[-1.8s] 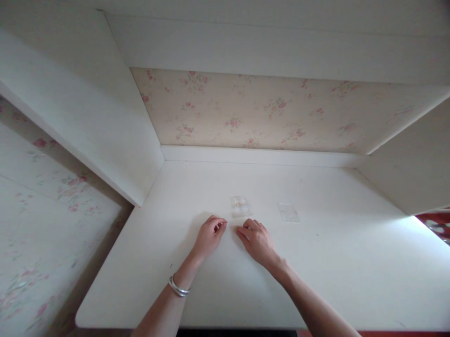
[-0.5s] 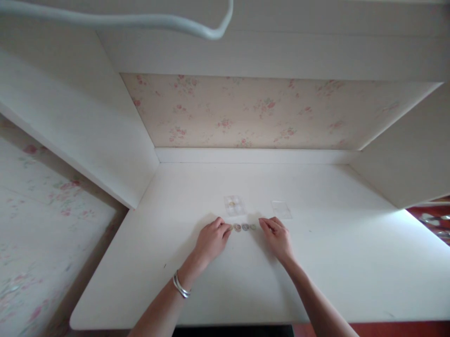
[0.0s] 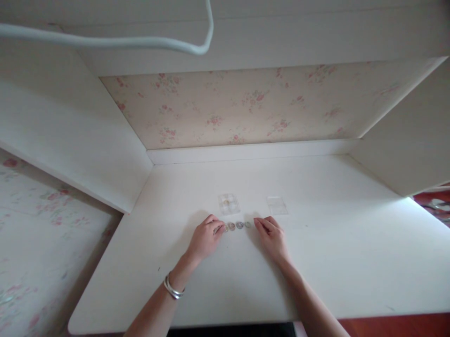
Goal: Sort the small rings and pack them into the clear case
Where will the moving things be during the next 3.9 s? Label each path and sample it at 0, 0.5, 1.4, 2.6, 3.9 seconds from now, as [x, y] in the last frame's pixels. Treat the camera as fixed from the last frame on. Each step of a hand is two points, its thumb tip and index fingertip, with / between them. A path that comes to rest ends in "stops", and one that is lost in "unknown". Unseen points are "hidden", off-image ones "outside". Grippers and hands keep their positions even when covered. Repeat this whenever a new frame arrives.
small yellow ring: [225, 227] [227, 200] hidden hidden hidden
small yellow ring: hidden [225, 228] [224, 230] [226, 200] hidden
left hand: [225, 226]/[227, 229] [225, 200]/[227, 200] [208, 223]/[212, 222] [210, 229]/[215, 229] [221, 227]/[223, 230]
right hand: [258, 222]/[253, 222] [259, 220]/[254, 221] [226, 233]/[226, 235] [226, 200]/[225, 202] [263, 220]/[258, 221]

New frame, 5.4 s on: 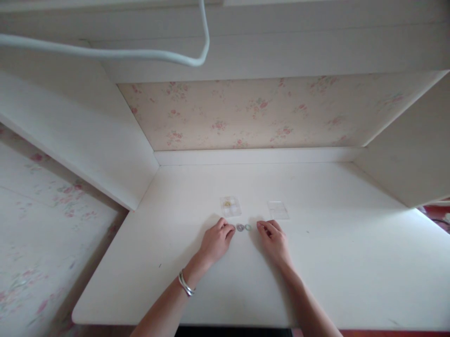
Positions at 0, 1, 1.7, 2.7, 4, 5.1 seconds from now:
small pink ring: [233, 228] [226, 214] hidden hidden hidden hidden
small pink ring: hidden hidden hidden [230, 228] [234, 229] [227, 210]
left hand: [234, 231]/[236, 232] [223, 222]/[227, 216] [221, 231]/[225, 229] [224, 234]/[228, 233] [232, 232]/[235, 232] [225, 209]/[227, 209]
right hand: [260, 225]/[256, 225] [254, 228]/[250, 228] [233, 232]/[230, 231] [247, 235]/[243, 233] stops

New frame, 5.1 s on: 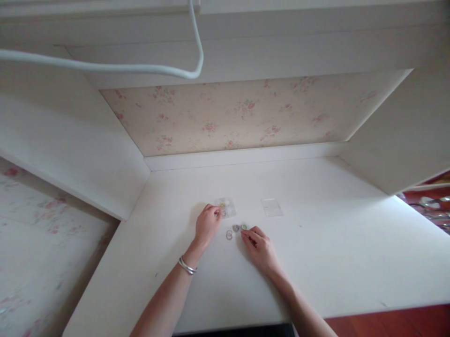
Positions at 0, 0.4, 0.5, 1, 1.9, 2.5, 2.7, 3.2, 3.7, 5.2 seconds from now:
small pink ring: [229, 236] [229, 236] [229, 236] [229, 236] [229, 236] [226, 237] [225, 236] [223, 211] hidden hidden
left hand: [220, 211]/[222, 210] [214, 230]/[217, 228] [213, 232]/[217, 231] [216, 236]/[220, 236] [221, 238]/[224, 237] [225, 240]/[226, 243] [222, 238]/[224, 241] [222, 212]/[223, 213] [215, 225]/[217, 226] [218, 223]/[222, 218]
right hand: [245, 235]/[239, 235] [235, 239]/[230, 235] [232, 237]/[228, 234] [231, 236]/[226, 235] [242, 227]/[238, 226] [232, 241]/[227, 237] [233, 240]/[231, 241] [233, 242]/[233, 244] [234, 241]/[233, 244] [252, 221]/[250, 222]

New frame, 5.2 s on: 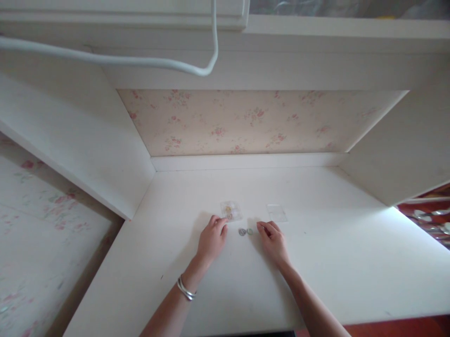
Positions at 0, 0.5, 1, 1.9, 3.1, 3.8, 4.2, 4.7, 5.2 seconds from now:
small blue-gray ring: [242, 231] [242, 231] [244, 231] [241, 223] [236, 214] hidden hidden hidden hidden
small blue-gray ring: hidden hidden hidden [246, 232] [241, 231] [237, 214] hidden hidden hidden
left hand: [225, 226]/[229, 221] [228, 225]/[232, 224] [243, 237]/[245, 233] [241, 225]/[243, 224] [237, 242]/[241, 243] [235, 244]/[239, 245] [236, 244]/[240, 245] [242, 241]/[247, 238] [246, 238]/[248, 241]
right hand: [260, 226]/[256, 226] [260, 227]/[256, 228] [261, 227]/[256, 227] [260, 228]/[255, 229] [248, 238]/[243, 236] [239, 214]/[237, 214] [255, 224]/[252, 225] [260, 231]/[255, 232] [261, 232]/[255, 233]

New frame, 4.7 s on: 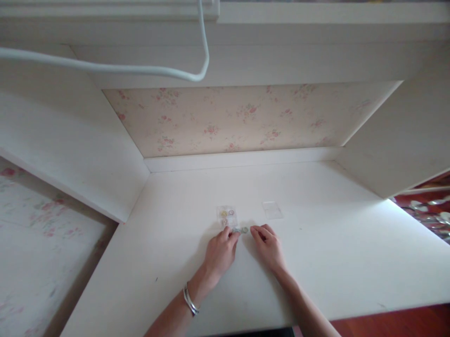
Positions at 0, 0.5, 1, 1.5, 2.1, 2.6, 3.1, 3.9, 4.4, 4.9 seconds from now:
small blue-gray ring: [237, 230] [239, 231] [233, 214] [232, 212] hidden hidden hidden hidden hidden hidden
small blue-gray ring: hidden hidden [235, 234] [235, 234] [235, 234] [235, 234] [235, 234] [225, 221] [230, 211] hidden
left hand: [236, 240]/[241, 237] [240, 237]/[242, 240] [231, 216]/[233, 216] [228, 216]/[231, 215] [234, 238]/[236, 237] [230, 238]/[232, 242] [226, 233]/[229, 236] [225, 221]/[227, 224] [229, 209]/[230, 210] [223, 230]/[224, 231]
right hand: [254, 229]/[250, 230] [255, 230]/[250, 231] [242, 239]/[238, 240] [242, 239]/[239, 241] [243, 239]/[240, 242] [238, 218]/[235, 220] [238, 217]/[235, 219] [237, 242]/[232, 243] [237, 242]/[232, 242] [239, 239]/[234, 242]

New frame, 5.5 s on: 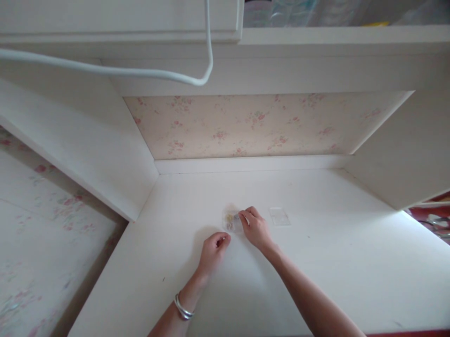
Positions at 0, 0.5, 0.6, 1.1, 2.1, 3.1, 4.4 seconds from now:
small green ring: [252, 234] [252, 234] [252, 234] [253, 235] [243, 225] [239, 227] [239, 227]
left hand: [230, 237]/[231, 239] [233, 239]/[234, 242] [236, 241]/[238, 245] [254, 239]/[254, 241] [244, 229]/[246, 230] [230, 239]/[234, 240] [241, 247]/[244, 247]
right hand: [242, 216]/[238, 217] [262, 229]/[258, 231] [264, 232]/[259, 234] [265, 233]/[260, 234] [264, 234]/[259, 235] [254, 243]/[249, 245] [259, 232]/[255, 233]

